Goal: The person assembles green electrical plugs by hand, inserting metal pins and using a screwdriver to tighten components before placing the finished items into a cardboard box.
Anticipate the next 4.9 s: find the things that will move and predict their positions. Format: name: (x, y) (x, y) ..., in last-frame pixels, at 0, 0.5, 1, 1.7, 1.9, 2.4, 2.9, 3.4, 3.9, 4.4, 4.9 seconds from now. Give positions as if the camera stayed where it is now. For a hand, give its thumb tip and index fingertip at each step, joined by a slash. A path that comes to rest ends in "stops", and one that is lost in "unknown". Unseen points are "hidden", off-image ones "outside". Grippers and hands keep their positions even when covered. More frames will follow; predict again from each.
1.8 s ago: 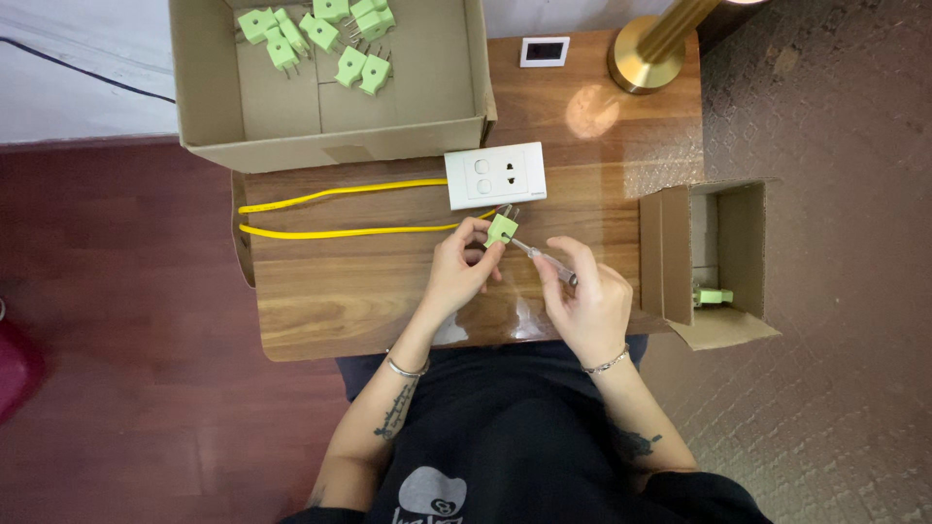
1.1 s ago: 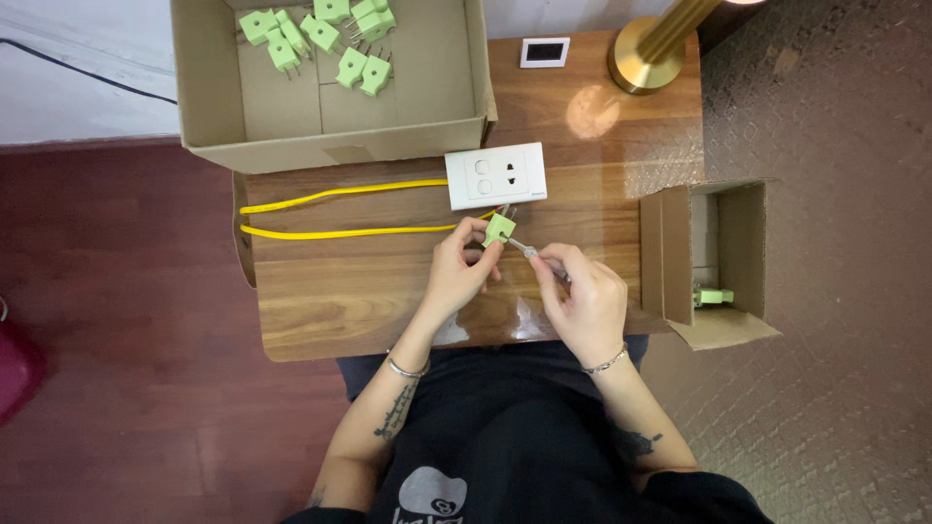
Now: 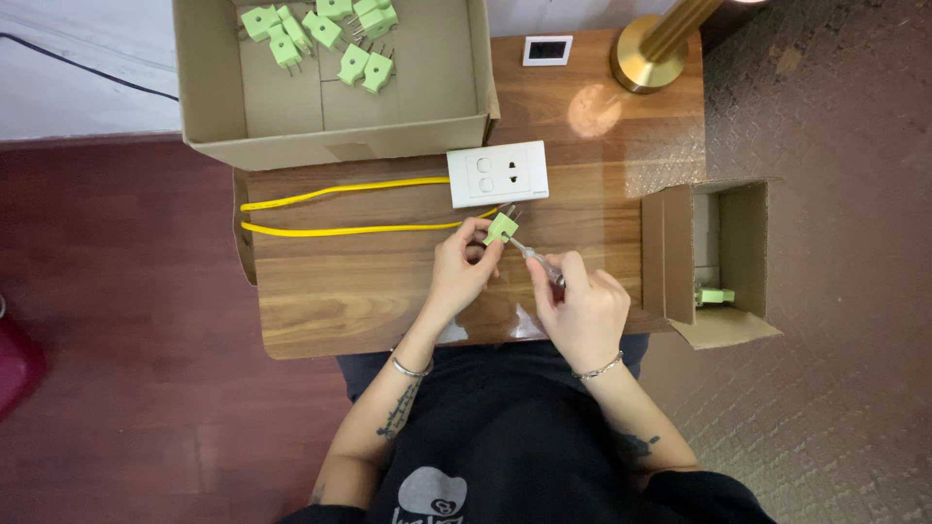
green two-pin plug: (502, 229) (504, 228) (500, 229) (497, 228) (498, 228) (499, 226) (499, 227) (506, 229) (673, 258) hidden hidden
clear-handled screwdriver: (537, 259) (544, 256) (539, 257) (537, 256) (538, 256) (586, 225) (576, 189) stops
left hand: (499, 244)/(499, 231) (501, 246)/(501, 231) (495, 244)/(496, 230) (494, 244)/(494, 230) (495, 244)/(494, 229) (497, 241)/(495, 227) (497, 241)/(496, 227) (504, 239)/(502, 231) (666, 275)/(674, 245) (715, 262)/(731, 260) (703, 282)/(712, 288)
right hand: (533, 267)/(550, 268) (551, 271)/(555, 253) (541, 264)/(547, 263) (542, 254)/(559, 267) (542, 255)/(557, 268) (598, 229)/(606, 231) (577, 206)/(588, 206) (569, 206)/(585, 202) (566, 206)/(585, 192) (580, 202)/(588, 193) (583, 203)/(589, 196)

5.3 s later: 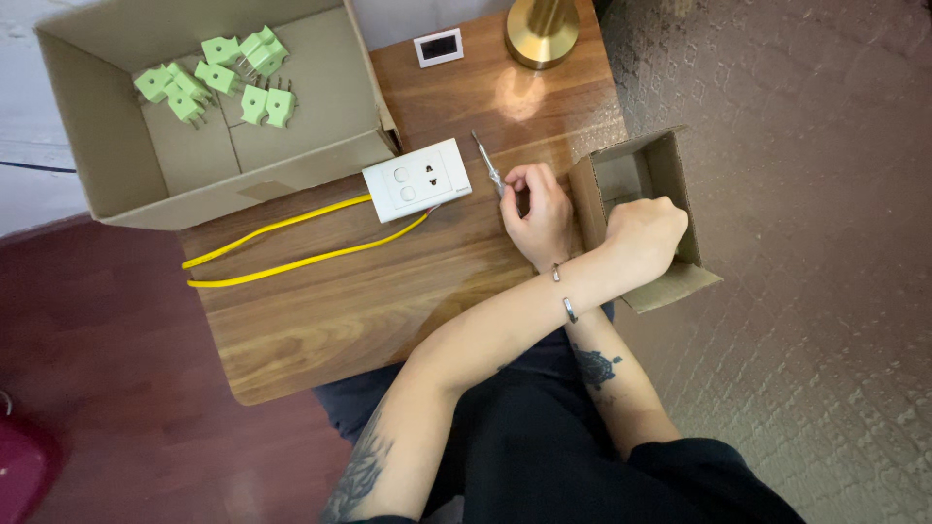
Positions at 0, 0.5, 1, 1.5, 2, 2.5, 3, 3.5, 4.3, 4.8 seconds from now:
green two-pin plug: (280, 105) (280, 105) (280, 105) (286, 95) (280, 79) (408, 227) (443, 252) stops
clear-handled screwdriver: (494, 173) (493, 172) (491, 174) (489, 174) (488, 176) (490, 177) (489, 174) (488, 174) (498, 183) (496, 214)
left hand: (651, 238)/(657, 243) (657, 237)/(665, 244) (412, 109)/(417, 97) (281, 104)/(262, 80) (287, 92)/(275, 62) (416, 247)/(410, 208) (449, 264)/(441, 241) stops
right hand: (508, 190)/(508, 183) (510, 191)/(509, 183) (507, 189)/(507, 187) (509, 189)/(505, 185) (510, 191)/(505, 187) (508, 192)/(506, 187) (506, 192)/(505, 185) (507, 192)/(505, 185) (504, 199)/(517, 197) (479, 214)/(492, 208)

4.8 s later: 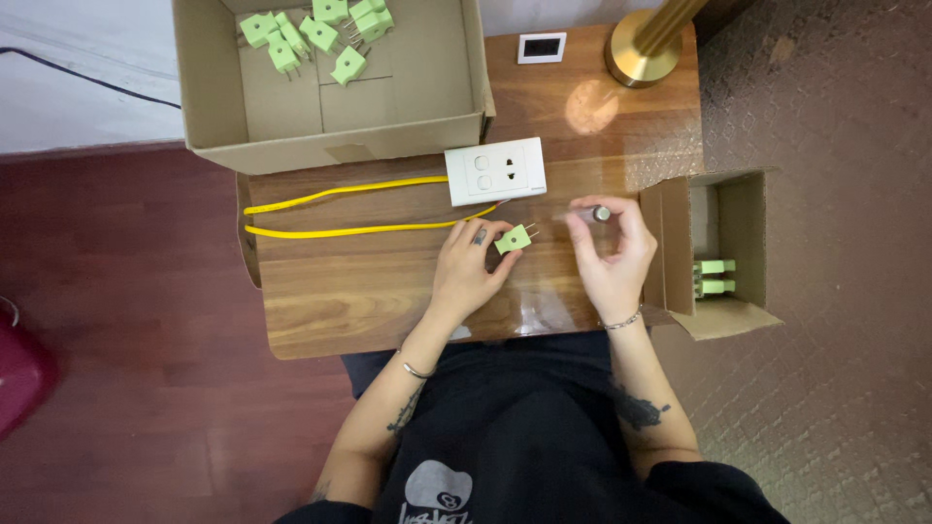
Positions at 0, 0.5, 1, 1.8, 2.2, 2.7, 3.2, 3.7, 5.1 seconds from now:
clear-handled screwdriver: (585, 215) (540, 225) (538, 225) (526, 231) (526, 237) (534, 230) (531, 230) (525, 242) (524, 241)
right hand: (568, 213)/(583, 209) (519, 221)/(546, 219) (516, 220)/(548, 222) (506, 231)/(530, 230) (517, 237)/(505, 226) (525, 236)/(535, 218) (531, 228)/(520, 221) (507, 255)/(517, 234) (502, 259)/(516, 234)

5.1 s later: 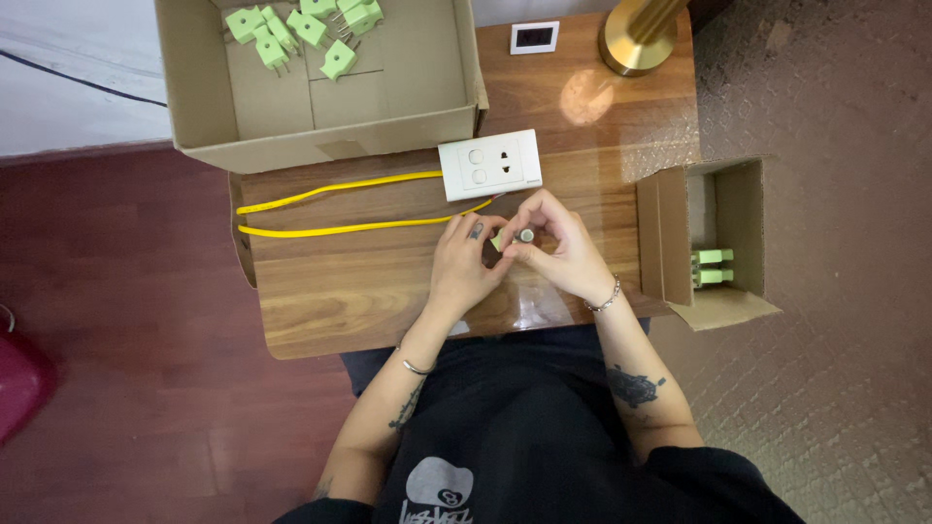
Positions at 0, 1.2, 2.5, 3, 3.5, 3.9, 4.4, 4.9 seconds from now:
right hand: (499, 254)/(513, 228) (518, 233)/(504, 228) (505, 250)/(515, 226) (530, 225)/(498, 219) (504, 252)/(516, 229) (518, 233)/(498, 223) (502, 255)/(518, 231) (511, 236)/(498, 223)

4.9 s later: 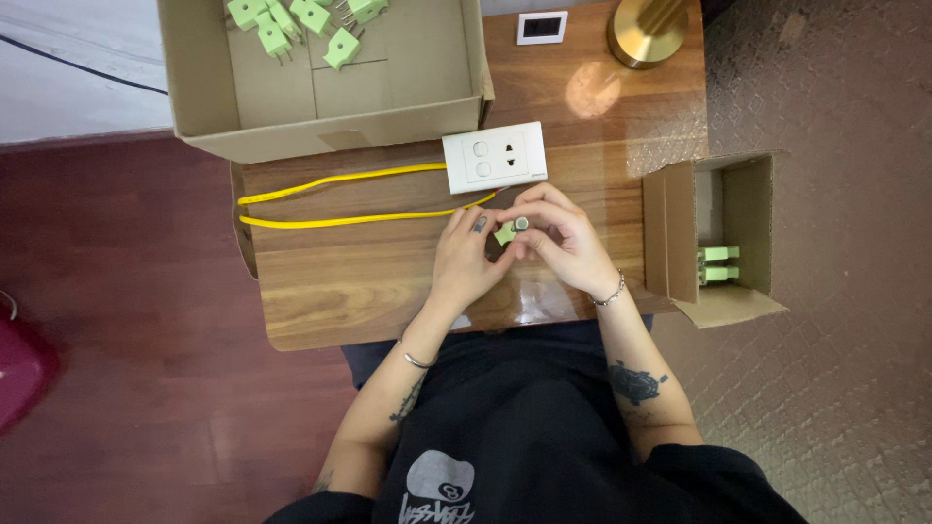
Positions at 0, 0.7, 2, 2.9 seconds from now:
clear-handled screwdriver: (518, 226) (529, 229) (535, 218) (590, 174)
right hand: (516, 231)/(502, 217) (507, 245)/(520, 220) (525, 225)/(530, 207) (589, 199)/(591, 191)

